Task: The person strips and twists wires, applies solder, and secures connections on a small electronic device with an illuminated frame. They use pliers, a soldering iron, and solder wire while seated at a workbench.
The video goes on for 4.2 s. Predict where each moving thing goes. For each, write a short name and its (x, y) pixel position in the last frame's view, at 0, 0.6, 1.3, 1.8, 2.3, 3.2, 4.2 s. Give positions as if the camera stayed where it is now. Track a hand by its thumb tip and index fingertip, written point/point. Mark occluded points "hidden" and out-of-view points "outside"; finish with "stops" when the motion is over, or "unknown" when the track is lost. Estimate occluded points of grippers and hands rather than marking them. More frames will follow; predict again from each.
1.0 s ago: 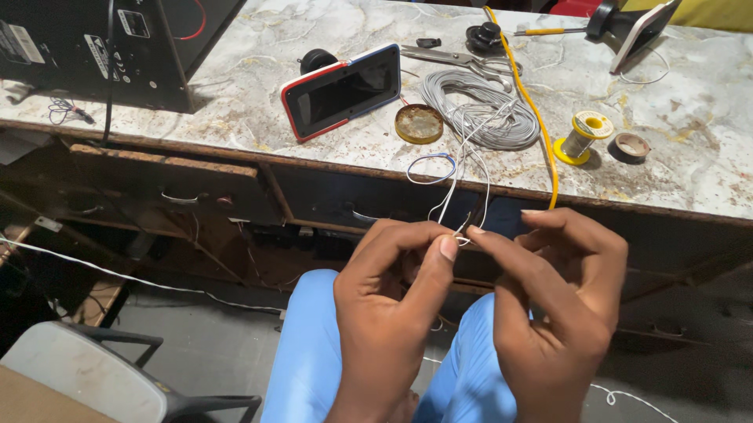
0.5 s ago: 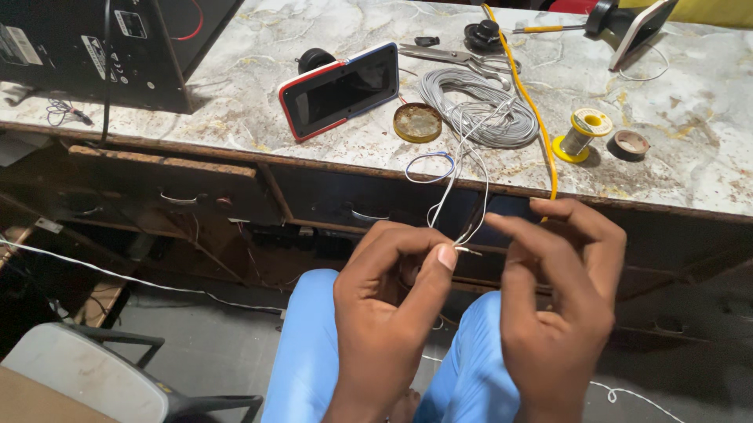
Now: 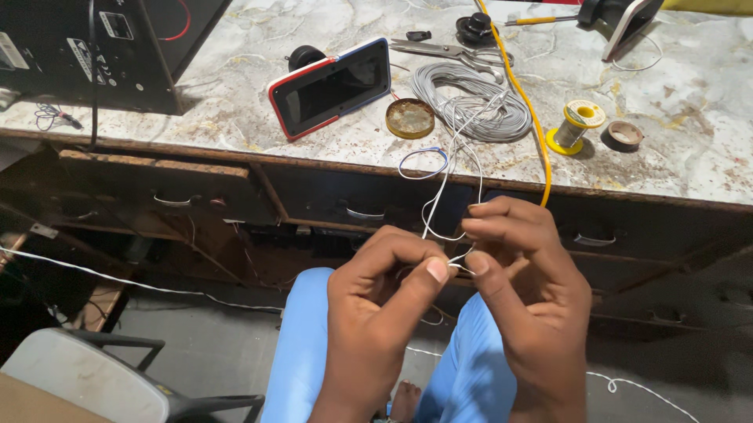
white wire with stripped ends: (438, 197) (434, 199) (422, 191) (401, 206) (402, 207) (373, 193) (440, 166)
red and blue framed device: (331, 89) (331, 89) (331, 89) (331, 89) (331, 89) (377, 123) (379, 120)
round flux tin: (409, 118) (409, 118) (409, 118) (402, 116) (431, 104) (485, 81) (485, 81)
left hand: (436, 267)/(443, 272) (427, 269)/(433, 277) (385, 249)/(395, 247) (349, 253)/(358, 250) (325, 254)/(332, 254) (331, 187)/(330, 179) (416, 222)/(415, 216)
right hand: (473, 261)/(475, 228) (465, 259)/(472, 239) (462, 194)/(478, 165) (388, 143)/(400, 90) (414, 56)/outside (429, 111)/(420, 57) (433, 215)/(469, 176)

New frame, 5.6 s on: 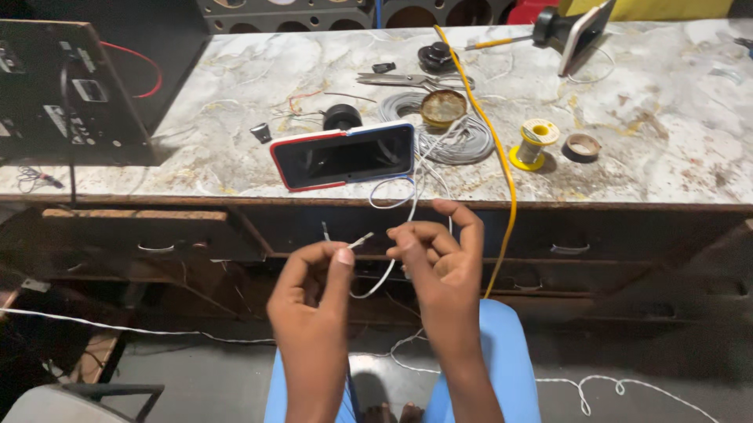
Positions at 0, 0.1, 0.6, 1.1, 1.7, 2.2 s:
white wire with stripped ends: (394, 261) (396, 256) (401, 257) (371, 258) (368, 232) (381, 223)
left hand: (346, 255)/(348, 252) (343, 255)/(345, 253) (339, 269)/(338, 263) (293, 254)/(296, 251) (272, 211)/(269, 203) (281, 213)/(273, 190)
right hand: (405, 238)/(436, 205) (433, 228)/(453, 202) (581, 216)/(576, 207) (556, 226)/(547, 219) (562, 232)/(551, 224) (522, 97)/(525, 100)

